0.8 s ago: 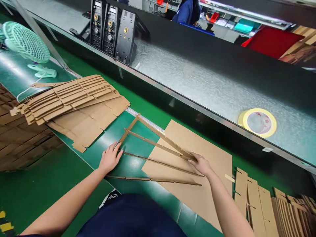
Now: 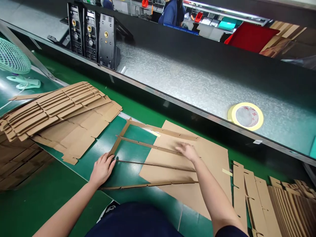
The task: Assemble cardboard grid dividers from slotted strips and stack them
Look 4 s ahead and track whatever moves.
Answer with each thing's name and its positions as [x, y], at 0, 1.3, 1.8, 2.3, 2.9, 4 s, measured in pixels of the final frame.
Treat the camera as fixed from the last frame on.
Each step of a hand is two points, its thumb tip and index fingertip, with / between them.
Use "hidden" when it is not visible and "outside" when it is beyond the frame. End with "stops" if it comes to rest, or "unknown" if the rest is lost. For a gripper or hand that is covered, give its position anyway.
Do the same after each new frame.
partly assembled cardboard grid divider: [148, 157] [151, 166] [141, 160] [141, 160] [144, 160] [144, 156]
slotted cardboard strip: [94, 132] [94, 132] [94, 127] [105, 135] [222, 185] [200, 163]
left hand: [114, 161]/[114, 156] [113, 165]/[112, 158] [86, 146]/[82, 138] [78, 159]/[75, 148] [165, 194]/[172, 182] [184, 207]/[189, 204]
right hand: [180, 147]/[180, 144] [169, 203]/[170, 202] unknown

